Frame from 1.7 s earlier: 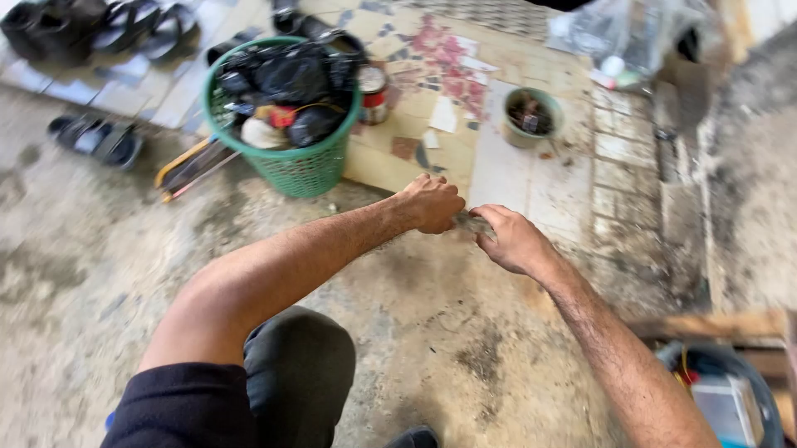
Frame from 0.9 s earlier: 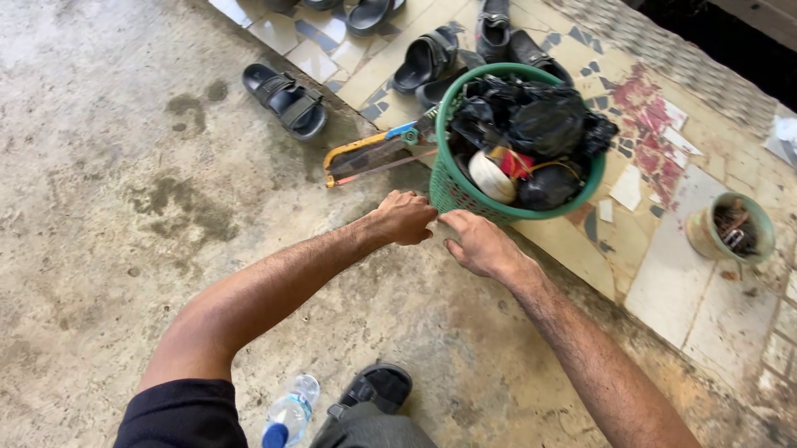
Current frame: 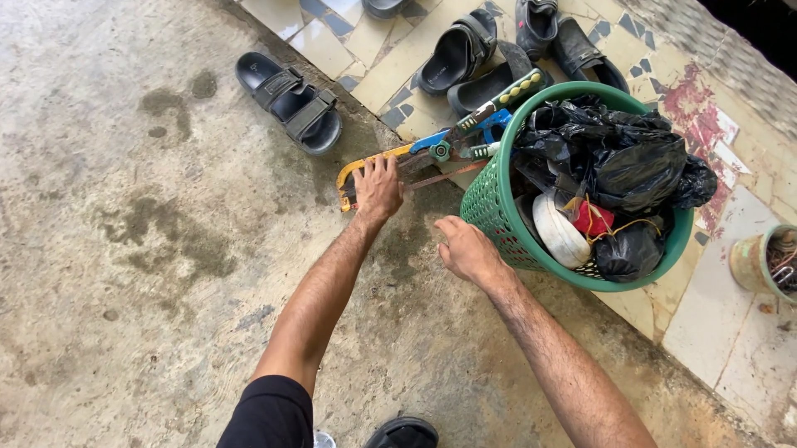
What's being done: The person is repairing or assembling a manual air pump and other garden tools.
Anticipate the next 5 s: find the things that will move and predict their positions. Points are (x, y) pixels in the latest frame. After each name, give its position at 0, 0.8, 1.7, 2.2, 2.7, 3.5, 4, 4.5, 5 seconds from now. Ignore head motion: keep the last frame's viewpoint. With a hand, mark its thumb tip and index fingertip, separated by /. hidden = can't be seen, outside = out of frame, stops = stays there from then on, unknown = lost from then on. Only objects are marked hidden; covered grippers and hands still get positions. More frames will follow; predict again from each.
green-handled hedge shears: (441, 151) (442, 154) (539, 131) outside outside outside outside outside outside
left hand: (401, 185)/(389, 155) (397, 183)/(382, 173) (401, 181)/(377, 154) (516, 228)/(504, 185) (659, 307)/(672, 263) outside outside outside outside
right hand: (441, 246)/(440, 223) (437, 239)/(437, 216) (494, 168)/(513, 118) (664, 201)/(691, 153) (755, 344)/outside outside outside outside outside

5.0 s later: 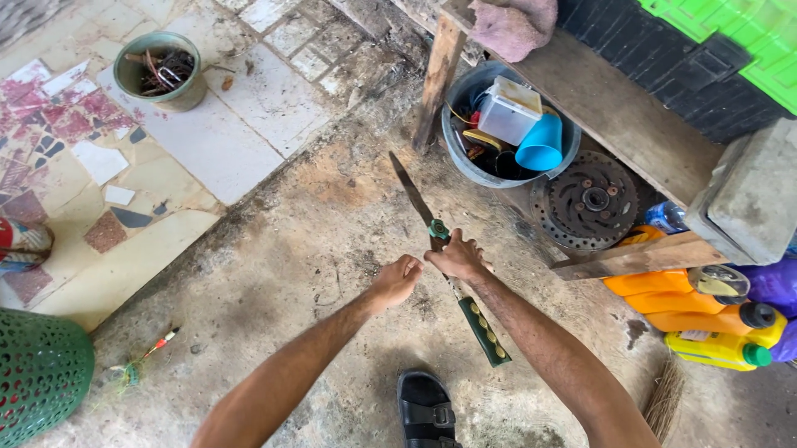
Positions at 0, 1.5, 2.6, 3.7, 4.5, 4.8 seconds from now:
green-handled hedge shears: (438, 233) (473, 218) (451, 217) (480, 216) (481, 223) (481, 223)
left hand: (423, 268)/(418, 265) (477, 259)/(478, 256) (429, 243)/(433, 236) (435, 251)/(431, 207) (433, 225)/(434, 215) (424, 227)/(431, 217)
right hand: (425, 259)/(460, 233) (453, 237)/(491, 218) (466, 240)/(461, 250) (462, 226)/(455, 226) (480, 227)/(472, 225) (481, 226)/(473, 224)

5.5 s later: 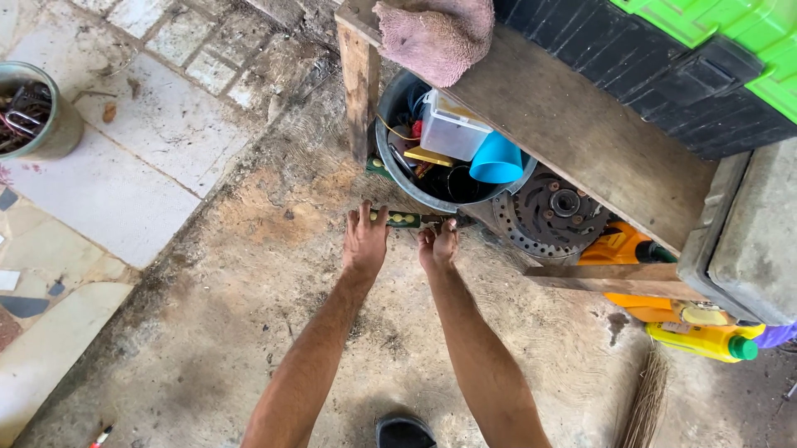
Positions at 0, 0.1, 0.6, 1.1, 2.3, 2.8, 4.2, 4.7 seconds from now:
green-handled hedge shears: (438, 220) (440, 221) (423, 216) (402, 196) (489, 203) stops
left hand: (390, 229)/(385, 205) (388, 229)/(386, 204) (398, 224)/(400, 204) (395, 212)/(381, 181) (391, 220)/(386, 193) (370, 212)/(372, 180) (417, 177)/(395, 149) (433, 157)/(406, 130)
right hand: (452, 221)/(444, 220) (456, 220)/(446, 219) (466, 216)/(455, 218) (461, 204)/(457, 201) (444, 182)/(434, 177) (393, 202)/(396, 176) (449, 194)/(443, 190) (474, 160)/(466, 159)

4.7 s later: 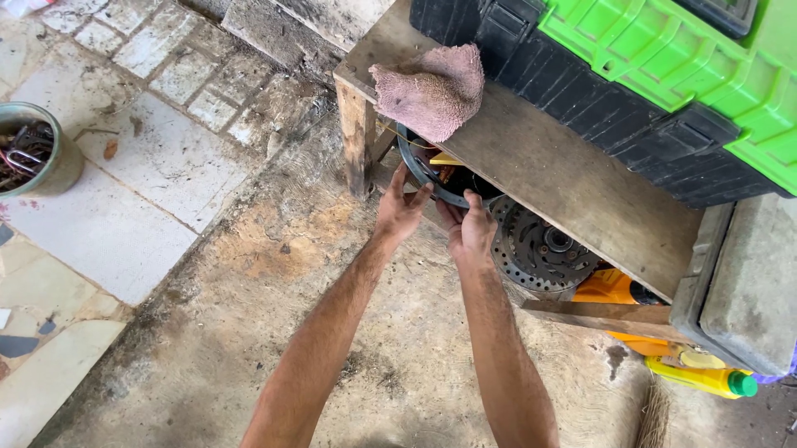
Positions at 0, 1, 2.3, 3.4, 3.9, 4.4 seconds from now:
rusty brake disc and clutch plates: (548, 245) (549, 273) (547, 264) (553, 308) hidden hidden
left hand: (430, 187)/(404, 160) (512, 270)/(488, 234) (535, 252)/(504, 230) (204, 343)/(204, 310) outside outside
right hand: (469, 191)/(461, 189) (545, 278)/(553, 292) (580, 246)/(570, 249) (235, 293)/(239, 262) outside outside

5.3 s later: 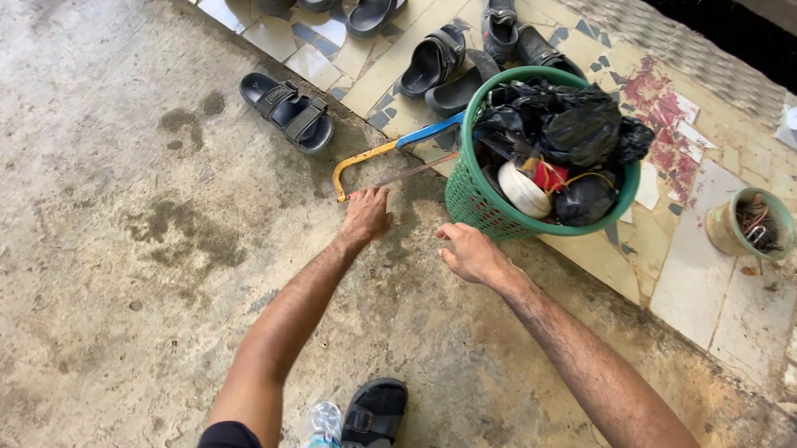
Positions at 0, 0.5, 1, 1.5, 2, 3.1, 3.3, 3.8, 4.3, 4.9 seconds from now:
blue and yellow hacksaw: (401, 154) (403, 162) (424, 147) (406, 136) (400, 97) (687, 171) (773, 223) outside outside outside
left hand: (389, 216)/(385, 193) (388, 199)/(383, 175) (389, 177)/(379, 186) (355, 182)/(350, 197) (344, 172)/(355, 185) (532, 217)/(527, 227) (597, 249)/(582, 248) (793, 348)/(787, 335) outside outside
right hand: (441, 252)/(441, 235) (423, 226)/(422, 213) (419, 221)/(420, 207) (417, 215)/(428, 197) (404, 154)/(418, 143) (702, 187)/(676, 197) (796, 241)/(767, 252) outside outside outside

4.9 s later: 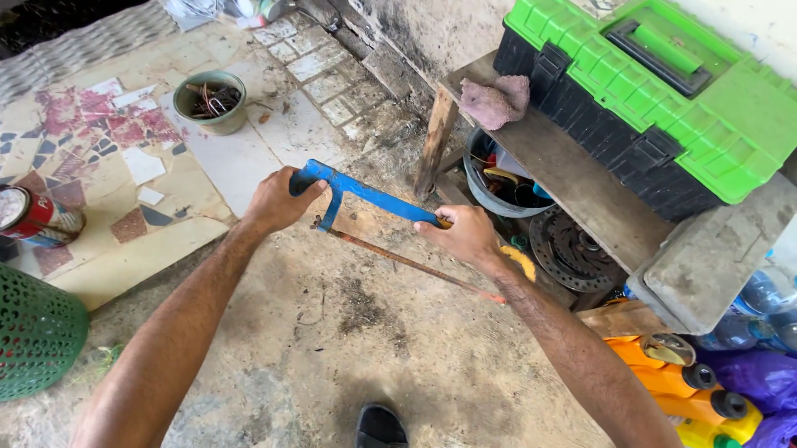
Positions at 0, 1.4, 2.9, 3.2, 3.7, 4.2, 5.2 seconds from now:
blue and yellow hacksaw: (396, 228) (383, 226) (391, 259) (407, 291) (419, 342) (397, 338) (402, 307)
blue-gray bucket of odds and ends: (508, 177) (491, 183) (486, 240) (491, 267) (492, 313) (473, 347) (471, 361)
left hand: (320, 183)/(294, 167) (312, 192)/(306, 203) (343, 198)/(343, 200) (377, 220)/(368, 222) (406, 260)/(390, 256) (396, 257)/(388, 248) (379, 219)/(372, 220)
right hand: (419, 229)/(432, 229) (497, 197)/(516, 218) (494, 302)/(503, 302) (498, 334)/(507, 330) (512, 389)/(516, 378) (498, 419)/(502, 406) (511, 421)/(511, 424)

